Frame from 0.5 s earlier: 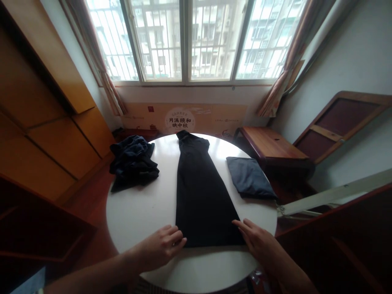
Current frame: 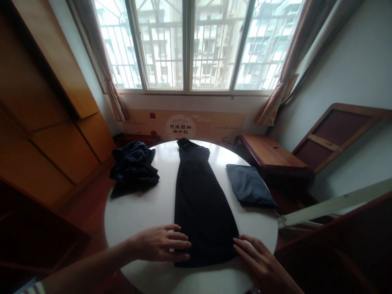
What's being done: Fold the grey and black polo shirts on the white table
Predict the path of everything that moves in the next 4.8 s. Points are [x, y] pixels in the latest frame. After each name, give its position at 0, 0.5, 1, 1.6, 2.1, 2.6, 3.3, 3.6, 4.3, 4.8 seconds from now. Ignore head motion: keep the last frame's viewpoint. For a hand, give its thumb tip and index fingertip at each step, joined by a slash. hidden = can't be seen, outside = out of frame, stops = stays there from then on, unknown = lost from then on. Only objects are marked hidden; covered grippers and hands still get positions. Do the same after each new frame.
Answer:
black polo shirt with striped sleeve: [201, 202] [201, 214] [198, 183] [197, 184] [196, 182] [196, 179] [188, 188] [187, 188] [193, 202] [190, 203]
left hand: [177, 251]/[189, 257] [176, 232]/[180, 231] [183, 150]/[181, 157] [186, 151]/[187, 147] [188, 157]/[189, 153] [187, 170]/[182, 170] [180, 169]/[174, 168] [175, 179]/[173, 174] [160, 151]/[161, 147] [167, 204]/[167, 189]
right hand: [246, 256]/[231, 248] [255, 224]/[248, 219] [210, 145]/[214, 155] [193, 161]/[193, 157] [199, 167]/[203, 163] [205, 172]/[210, 172] [209, 169]/[212, 167] [197, 191]/[198, 176] [211, 164]/[212, 169] [211, 200]/[208, 190]

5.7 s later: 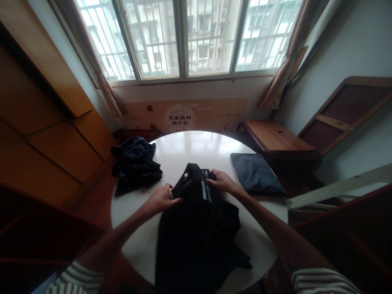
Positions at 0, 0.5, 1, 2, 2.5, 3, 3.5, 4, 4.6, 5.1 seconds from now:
black polo shirt with striped sleeve: [197, 225] [202, 191] [206, 194] [205, 193] [204, 198] [206, 186] [203, 184] [200, 194] [197, 198] [202, 188]
left hand: [183, 199]/[175, 189] [165, 152]/[166, 149] [194, 175]/[191, 172] [157, 188]/[150, 192] [182, 156]/[181, 153] [193, 152]/[193, 149] [189, 220]/[197, 217] [144, 213]/[144, 220] [196, 162]/[195, 156] unknown
right hand: [207, 181]/[210, 177] [257, 152]/[265, 151] [222, 180]/[224, 175] [256, 193]/[254, 194] [211, 150]/[213, 146] [205, 146]/[206, 143] [230, 228]/[221, 219] [267, 234]/[262, 239] [196, 205]/[194, 186] [211, 151]/[215, 145]

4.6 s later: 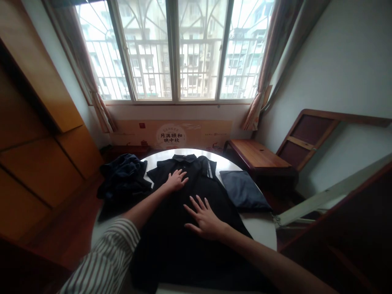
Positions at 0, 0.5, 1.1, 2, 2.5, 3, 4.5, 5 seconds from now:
black polo shirt with striped sleeve: [189, 219] [193, 209] [195, 212] [195, 215] [197, 216] [196, 212] [191, 215] [189, 218]
right hand: [187, 227]/[185, 206] [201, 169]/[205, 163] [212, 158]/[214, 156] [211, 165]/[221, 159] [221, 168]/[226, 167] [224, 180]/[227, 183] [270, 293]/[243, 275] [185, 227]/[180, 224]

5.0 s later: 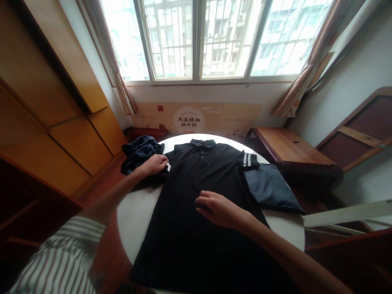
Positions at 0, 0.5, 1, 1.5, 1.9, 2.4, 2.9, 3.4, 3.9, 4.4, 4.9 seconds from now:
left hand: [168, 164]/[168, 167] [166, 146]/[164, 146] [166, 150]/[163, 146] [185, 153]/[179, 150] [190, 151]/[183, 147] [202, 155]/[197, 150] unknown
right hand: [200, 212]/[196, 208] [164, 208]/[162, 191] [158, 231]/[156, 201] [157, 232]/[156, 202] [158, 233]/[156, 203] [175, 209]/[174, 202] [218, 187]/[231, 179] [247, 157]/[257, 159] [238, 150]/[242, 145] [216, 156]/[221, 151] [187, 183]/[188, 171]

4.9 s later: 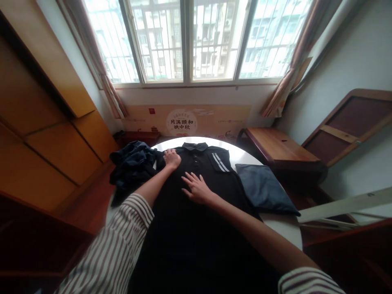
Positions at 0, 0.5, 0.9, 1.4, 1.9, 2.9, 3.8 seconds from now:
black polo shirt with striped sleeve: [199, 211] [198, 211] [197, 212] [196, 211] [199, 210] [197, 201] [203, 215]
left hand: [177, 155]/[175, 152] [166, 154]/[163, 151] [181, 164]/[179, 158] [178, 157]/[180, 154] [180, 157]/[179, 152] [186, 153]/[186, 151] outside/[184, 266]

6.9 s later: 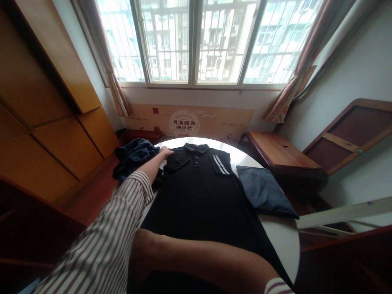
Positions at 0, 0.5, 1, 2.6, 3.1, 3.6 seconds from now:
black polo shirt with striped sleeve: [201, 208] [200, 208] [197, 208] [224, 227] [214, 215] [211, 206]
left hand: [174, 153]/[169, 153] [170, 152]/[169, 153] [170, 152]/[169, 148] [210, 156]/[205, 152] [202, 147]/[198, 144] [205, 207]/[197, 203]

